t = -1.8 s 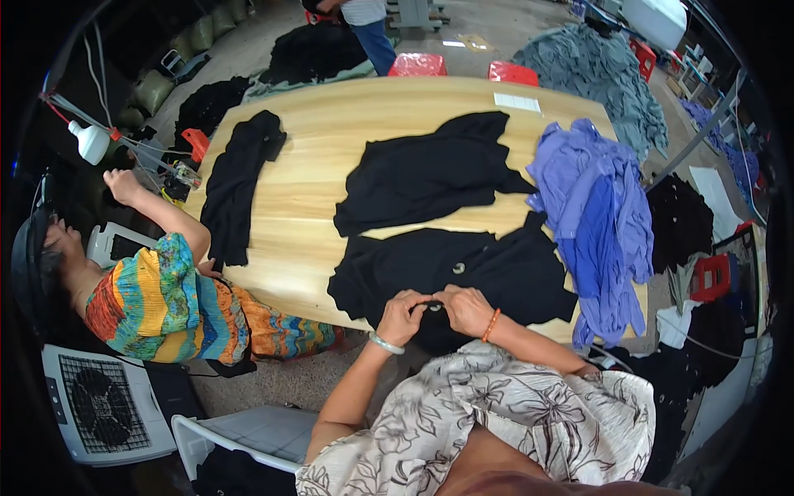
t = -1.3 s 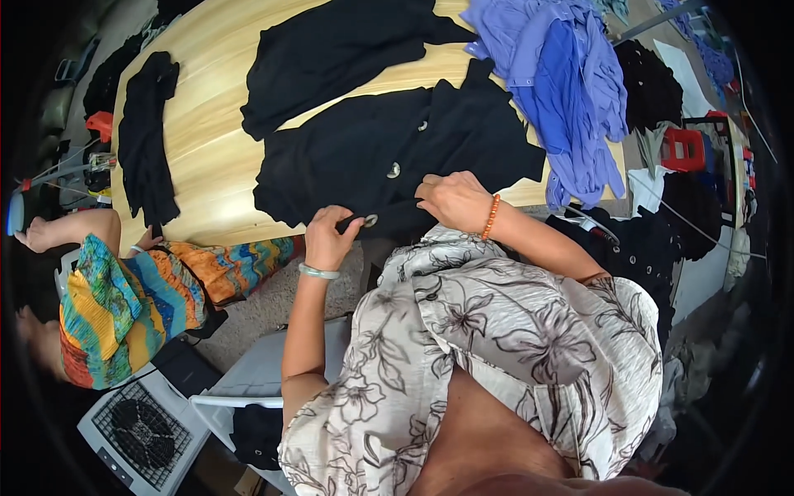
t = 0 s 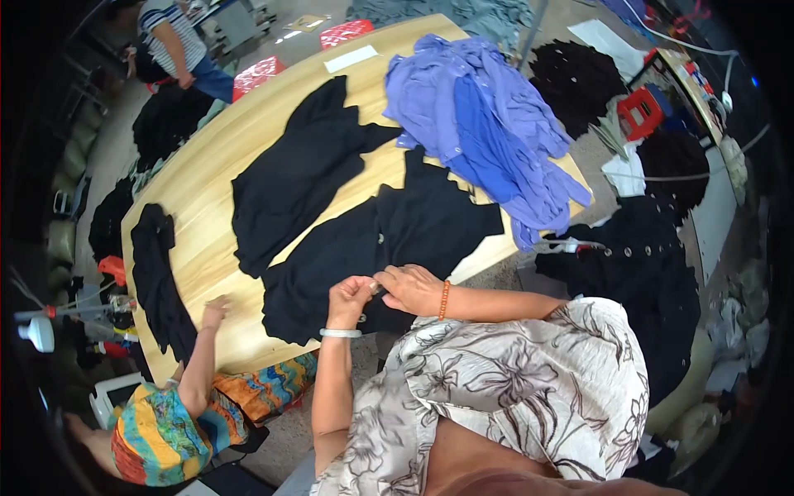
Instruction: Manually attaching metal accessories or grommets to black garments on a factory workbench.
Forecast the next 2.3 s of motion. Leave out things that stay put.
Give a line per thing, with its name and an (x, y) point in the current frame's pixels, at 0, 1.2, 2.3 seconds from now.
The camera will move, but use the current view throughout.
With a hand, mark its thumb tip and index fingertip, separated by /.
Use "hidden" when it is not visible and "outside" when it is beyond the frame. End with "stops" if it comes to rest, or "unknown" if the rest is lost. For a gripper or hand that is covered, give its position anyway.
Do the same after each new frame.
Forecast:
left hand: (374, 283)/(376, 282) (374, 307)/(363, 306) (359, 286)/(349, 286)
right hand: (387, 296)/(383, 281) (449, 271)/(450, 256) (475, 246)/(473, 226)

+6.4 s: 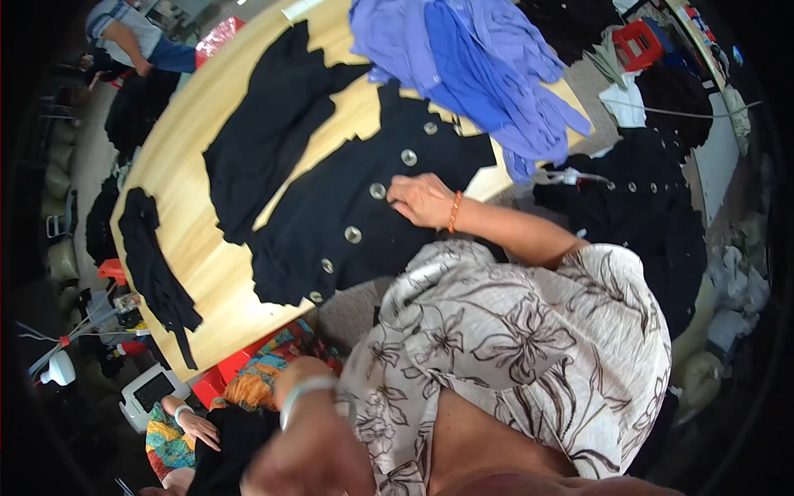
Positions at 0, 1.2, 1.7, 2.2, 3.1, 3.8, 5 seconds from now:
black cardigan with metal buttons: (366, 198) (353, 206) (349, 206) (370, 204) (372, 203) (365, 201) (384, 185)
left hand: outside (411, 206)/(405, 194) (401, 204)/(400, 195) (404, 207)/(395, 203) (446, 166)/(444, 165) (449, 190)/(446, 177) (442, 175)/(439, 168)
right hand: (405, 201)/(405, 198) (416, 207)/(408, 190) (424, 197)/(409, 192) (426, 204)/(422, 197) (458, 182)/(452, 176) (456, 187)/(452, 172) (477, 178)/(478, 172)

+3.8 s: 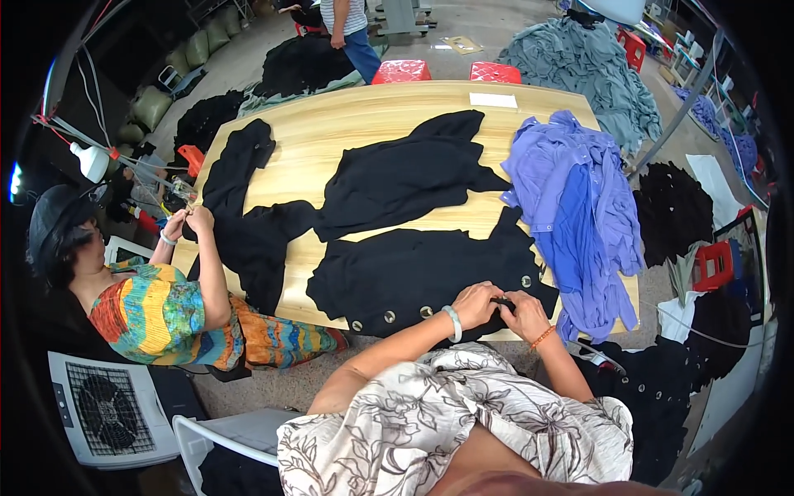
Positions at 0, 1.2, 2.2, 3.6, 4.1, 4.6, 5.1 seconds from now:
black cardigan with metal buttons: (428, 275) (423, 276) (425, 282) (434, 285) (473, 266) (602, 337) (632, 415)
left hand: (497, 307)/(500, 296) (499, 292)/(500, 285) (526, 307)/(528, 299) (375, 333)/(369, 309) (370, 353)/(376, 353) (424, 323)/(431, 303) (438, 317)/(451, 302)
right hand: (504, 307)/(507, 294) (523, 310)/(526, 306) (528, 311)/(534, 296) (515, 299)/(521, 284) (398, 313)/(406, 273) (599, 416)/(623, 397) unknown

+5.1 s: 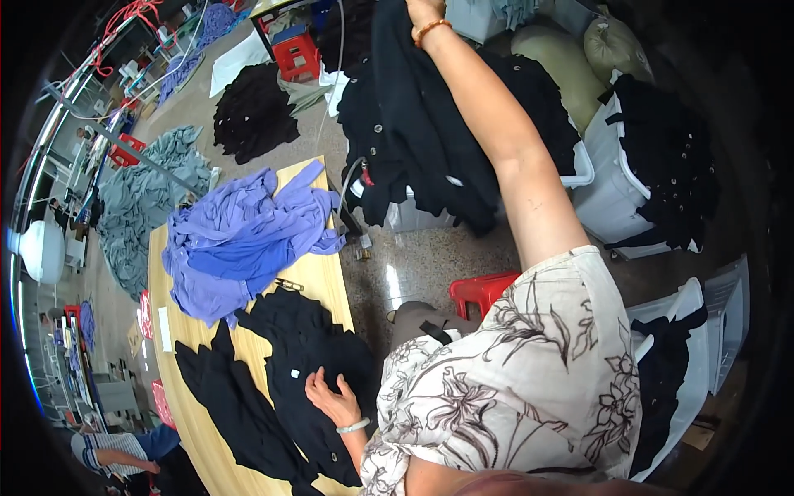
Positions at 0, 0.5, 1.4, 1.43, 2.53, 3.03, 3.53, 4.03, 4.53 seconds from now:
black cardigan with metal buttons: (422, 118) (419, 94) stops
translucent air hose: (337, 68) (337, 68) (337, 68) (337, 68) (337, 68) (337, 68) (289, 63) (350, 67) (373, 57)
left hand: (340, 377)/(321, 370) (351, 432)/(325, 435) (337, 440)/(316, 428) (336, 441)/(317, 429) (313, 211)/(297, 202) (313, 209)/(301, 208) (317, 214)/(306, 209) (316, 211)/(305, 204) (376, 151)/(358, 133)
right hand: outside (311, 273)/(298, 261) (436, 285)/(429, 273) (439, 285)/(434, 273) (359, 60)/(365, 60) (323, 69)/(336, 71) (278, 124)/(278, 132) (340, 128)/(351, 127) (361, 131)/(368, 135)

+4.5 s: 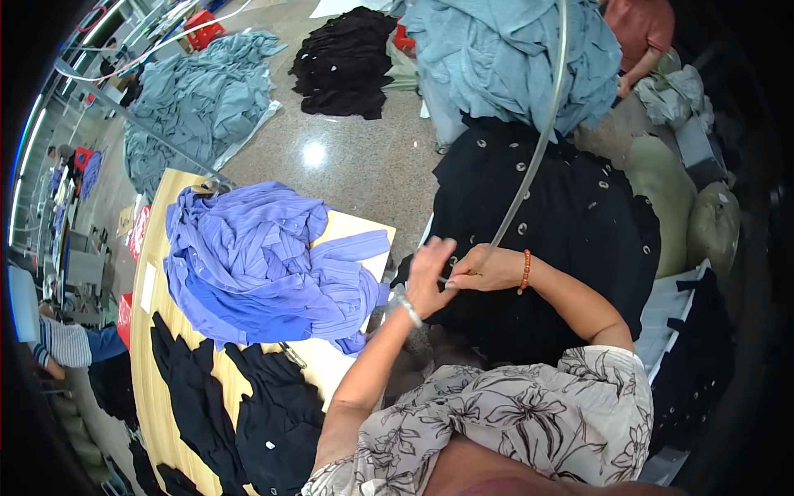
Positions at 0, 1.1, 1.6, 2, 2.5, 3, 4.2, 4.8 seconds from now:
translucent air hose: (531, 174) (531, 180) (537, 192) (540, 169) (537, 146) (563, 169) (533, 167) (517, 137)
left hand: (456, 282)/(449, 251) (451, 309)/(453, 299) (451, 314)/(454, 304) (450, 304)/(453, 296) (450, 307)/(453, 297) (454, 308)/(457, 296) (449, 302)/(451, 291) (449, 286)/(449, 278)
right hand: (457, 283)/(461, 284) (474, 271)/(472, 259) (467, 257)/(462, 248) (461, 226)/(458, 216) (464, 220)/(462, 211) (472, 228)/(469, 218) (463, 241)/(460, 232) (461, 246)/(459, 239)

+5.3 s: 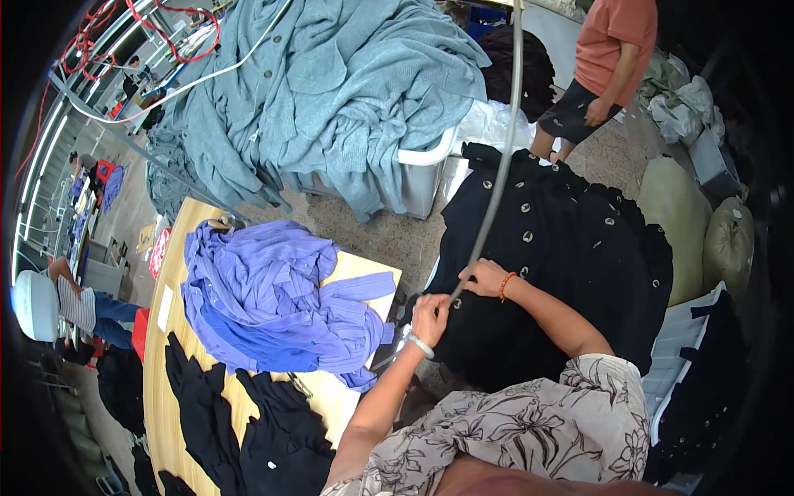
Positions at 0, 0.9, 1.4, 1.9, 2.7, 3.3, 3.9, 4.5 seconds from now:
black cardigan with metal buttons and white tag: (283, 440) (283, 440) (292, 459) (284, 450) (284, 442) (266, 452) (269, 461) (282, 440)
translucent air hose: (499, 186) (346, 321) (346, 321) (346, 321) (346, 321) (346, 321) (346, 321) hidden
left hand: (445, 304)/(447, 299) (311, 448)/(302, 443) outside/(279, 494) outside/(276, 494) outside (268, 495)/(256, 490) outside (265, 481)/(257, 481)
right hand: (465, 287)/(462, 279) (394, 335)/(388, 328) (313, 452)/(281, 451) (279, 419)/(253, 424) (326, 447)/(318, 446) (260, 438)/(245, 431) (269, 449)/(270, 445) (249, 383)/(237, 380)

